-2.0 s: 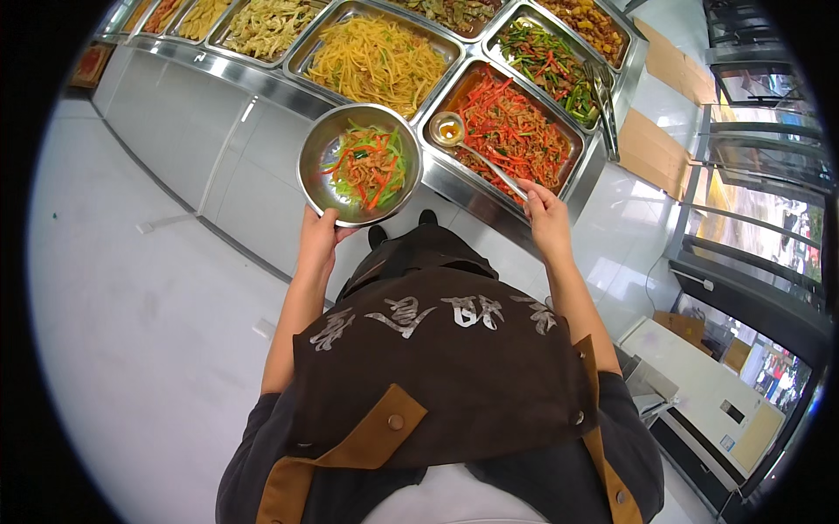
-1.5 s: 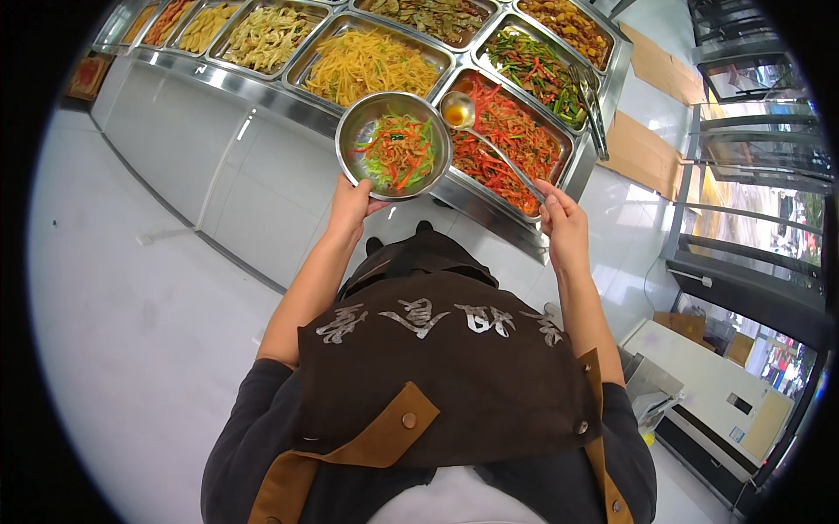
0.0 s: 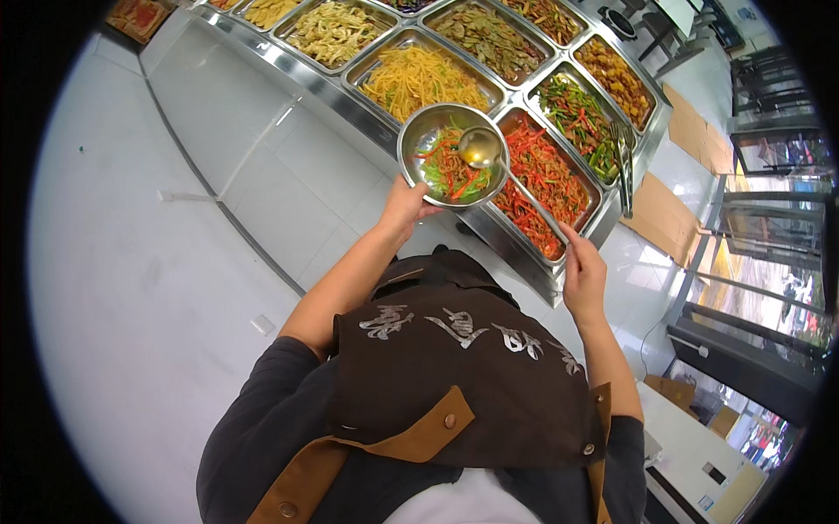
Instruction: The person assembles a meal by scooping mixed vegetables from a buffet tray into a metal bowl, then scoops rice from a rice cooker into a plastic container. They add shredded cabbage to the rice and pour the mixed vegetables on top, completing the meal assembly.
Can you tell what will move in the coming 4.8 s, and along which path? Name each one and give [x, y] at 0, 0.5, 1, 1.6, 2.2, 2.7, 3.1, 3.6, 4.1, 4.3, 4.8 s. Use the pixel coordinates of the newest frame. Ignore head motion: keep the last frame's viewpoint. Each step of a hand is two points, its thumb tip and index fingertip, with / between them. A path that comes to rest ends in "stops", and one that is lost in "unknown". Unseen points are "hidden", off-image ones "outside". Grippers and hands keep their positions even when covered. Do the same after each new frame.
round metal bowl: [454, 155] [374, 112] [336, 70] stops
long-handled metal ladle: [516, 186] [514, 157] [538, 172] [537, 181] [529, 166] [542, 166] [544, 152] [548, 121] [546, 119] [549, 118] [553, 125]
left hand: [426, 184]/[425, 172] [356, 153]/[357, 147] [327, 102]/[332, 106] [417, 166]/[418, 176] [447, 176]/[449, 180] [449, 172]/[444, 177] [441, 175]/[439, 180] [452, 168]/[448, 177] [453, 165]/[450, 178] [455, 162]/[453, 175] [456, 161]/[455, 171]
right hand: [568, 245]/[564, 222] [563, 213]/[555, 199] [564, 226]/[562, 215] [566, 230]/[556, 223] [565, 192]/[548, 197] [573, 198]/[555, 201] [574, 175]/[562, 184] [581, 107]/[571, 120] [590, 87]/[583, 107] [595, 85]/[588, 104] [600, 94]/[595, 115]

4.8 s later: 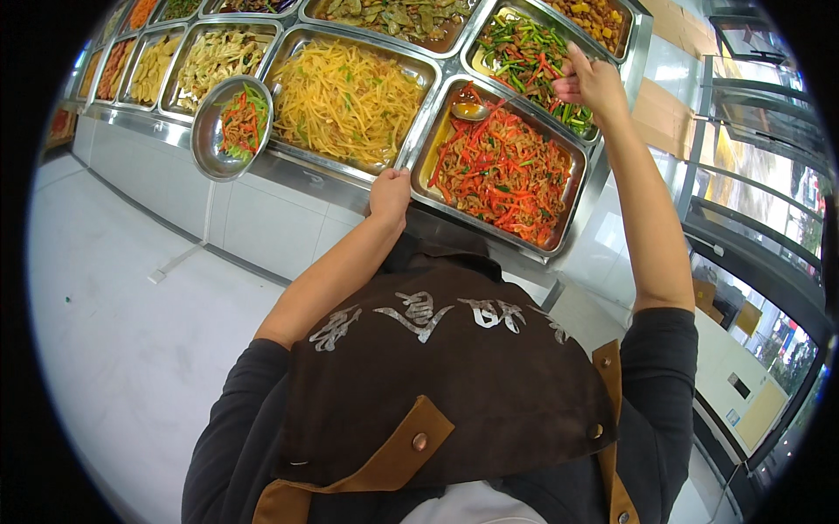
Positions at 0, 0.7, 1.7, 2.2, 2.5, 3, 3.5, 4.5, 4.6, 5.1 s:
round metal bowl: [232, 127] [232, 127] [232, 127] [234, 127] [339, 127] [434, 127] [431, 121] [411, 92] [411, 93] [332, 103]
long-handled metal ladle: [509, 98] [501, 87] [514, 167] [513, 182] [528, 186] [502, 217] [499, 204] [456, 158] [449, 149] [402, 141]
metal tongs with dark grips: [610, 124] [610, 124] [610, 124] [610, 124] [610, 124] [610, 124] [610, 124] [610, 124] [610, 124] [599, 107]
left hand: [406, 166]/[408, 178] [405, 167]/[408, 180] [307, 167]/[318, 178] [233, 163]/[232, 153] [306, 156]/[308, 137] [392, 146]/[400, 128] [401, 142]/[396, 125] [367, 134]/[370, 115] [363, 138]/[363, 119] [317, 167]/[313, 154]
right hand: [564, 45]/[561, 71] [562, 37]/[546, 58] [589, 203]/[566, 208] [600, 235]/[571, 236] [626, 250]/[592, 251] [503, 309]/[513, 302] [500, 294]/[511, 292] [486, 244]/[467, 225] [574, 188]/[580, 167] [595, 135]/[610, 129]

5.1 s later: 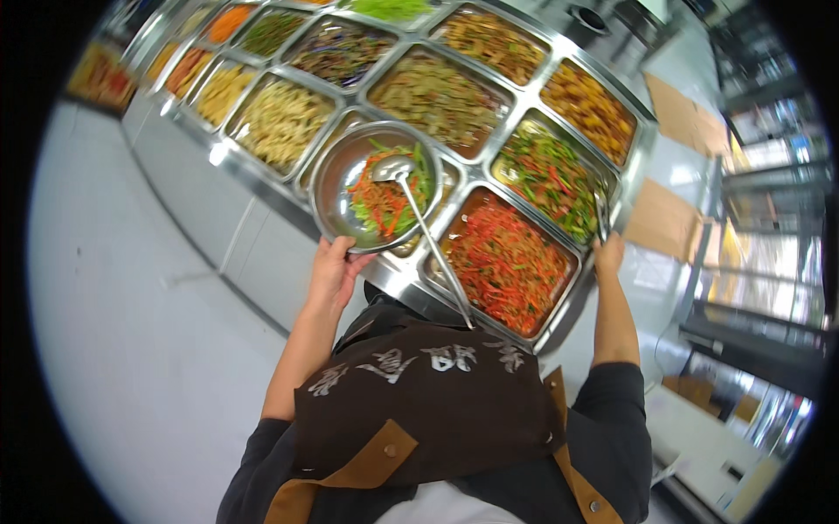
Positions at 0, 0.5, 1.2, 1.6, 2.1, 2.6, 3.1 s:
round metal bowl: [376, 186] [246, 184] [182, 130] [198, 74] [203, 68] [193, 72] [190, 76]
long-handled metal ladle: [423, 229] [308, 195] [215, 125] [222, 64] outside outside outside
metal tongs with dark grips: [600, 214] [353, 134] [210, 134] [224, 45] outside outside outside
left hand: [352, 235]/[349, 224] [253, 229]/[254, 217] [187, 158]/[189, 154] [194, 100]/[198, 97] [191, 102]/[196, 99] [175, 109]/[180, 108] [171, 110]/[174, 112]
right hand: [596, 241]/[610, 234] [367, 199]/[390, 183] [237, 149]/[232, 131] [223, 80]/[230, 75] outside outside outside

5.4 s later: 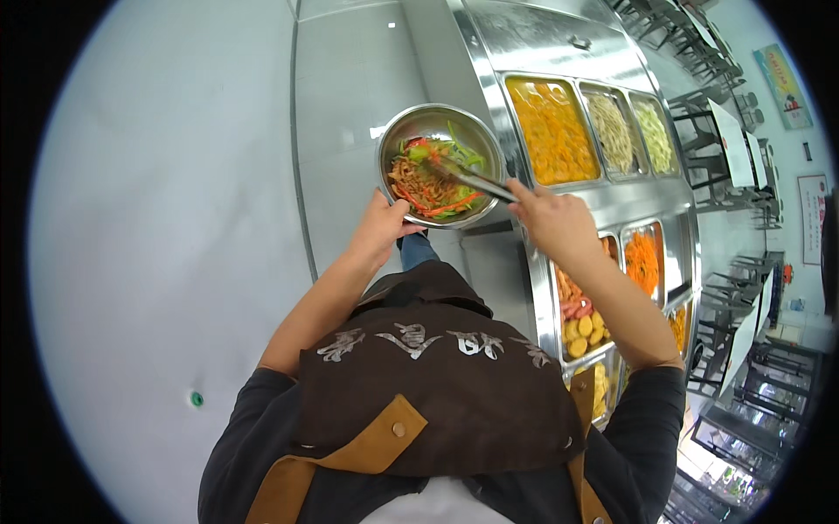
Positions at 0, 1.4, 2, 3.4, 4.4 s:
round metal bowl: [442, 166] outside outside outside outside
metal tongs with dark grips: [473, 179] outside outside outside outside
left hand: [406, 200]/[406, 187] outside outside outside outside
right hand: [516, 210]/[519, 187] outside outside outside outside

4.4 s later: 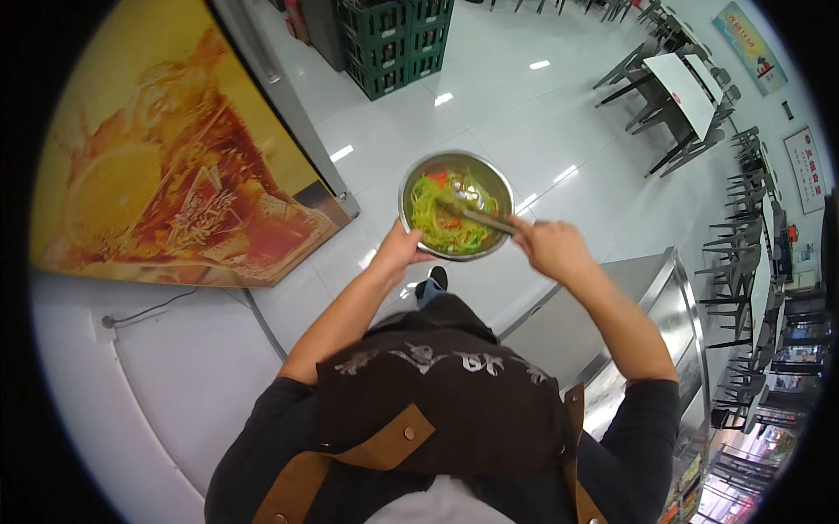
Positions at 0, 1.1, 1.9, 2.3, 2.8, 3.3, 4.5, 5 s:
round metal bowl: [456, 204] [405, 10] outside outside outside stops
metal tongs with dark grips: [482, 219] [439, 3] outside outside outside outside stops
left hand: [423, 230]/[426, 212] [389, 28]/[385, 28] outside outside outside outside outside outside
right hand: [518, 240]/[518, 218] [462, 1]/outside outside outside outside outside outside outside

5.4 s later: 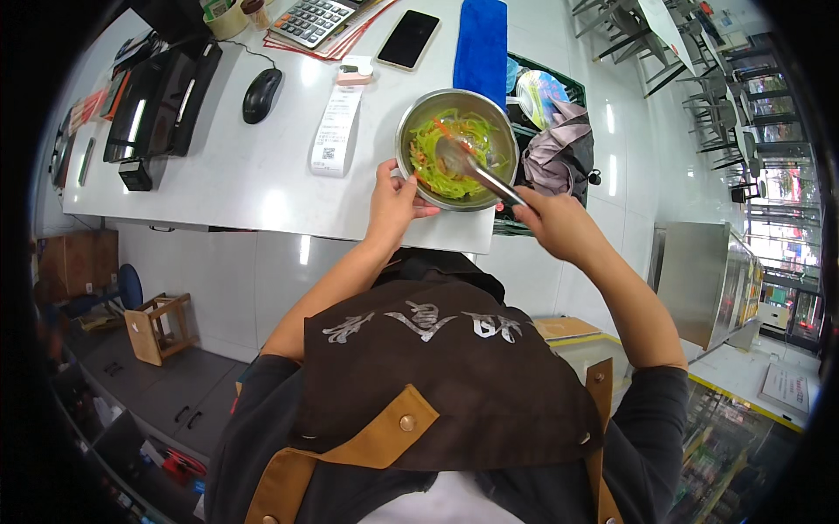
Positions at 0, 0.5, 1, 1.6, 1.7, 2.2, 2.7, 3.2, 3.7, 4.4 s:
round metal bowl: [458, 149] [454, 150] [456, 149] [457, 150] [457, 150] [456, 150] [453, 149] [473, 101] [475, 64] [472, 62]
metal tongs with dark grips: [482, 176] [517, 174] [492, 166] [488, 141] [483, 155] [492, 137] [509, 150] [497, 110] [487, 75] [527, 117]
left hand: [415, 177]/[402, 165] [414, 178]/[402, 167] [414, 179]/[402, 167] [415, 179]/[403, 166] [414, 179]/[403, 167] [412, 180]/[400, 168] [414, 179]/[403, 174] [434, 131]/[421, 122] [448, 86]/[430, 92] [322, 245]/[324, 260]
right hand: [517, 211]/[515, 196] [549, 203]/[557, 177] [524, 201]/[523, 180] [522, 164]/[517, 151] [525, 176]/[517, 162] [537, 158]/[530, 133] [549, 175]/[542, 152] [519, 147]/[532, 114] [495, 106]/[510, 83] [412, 191]/[399, 193]

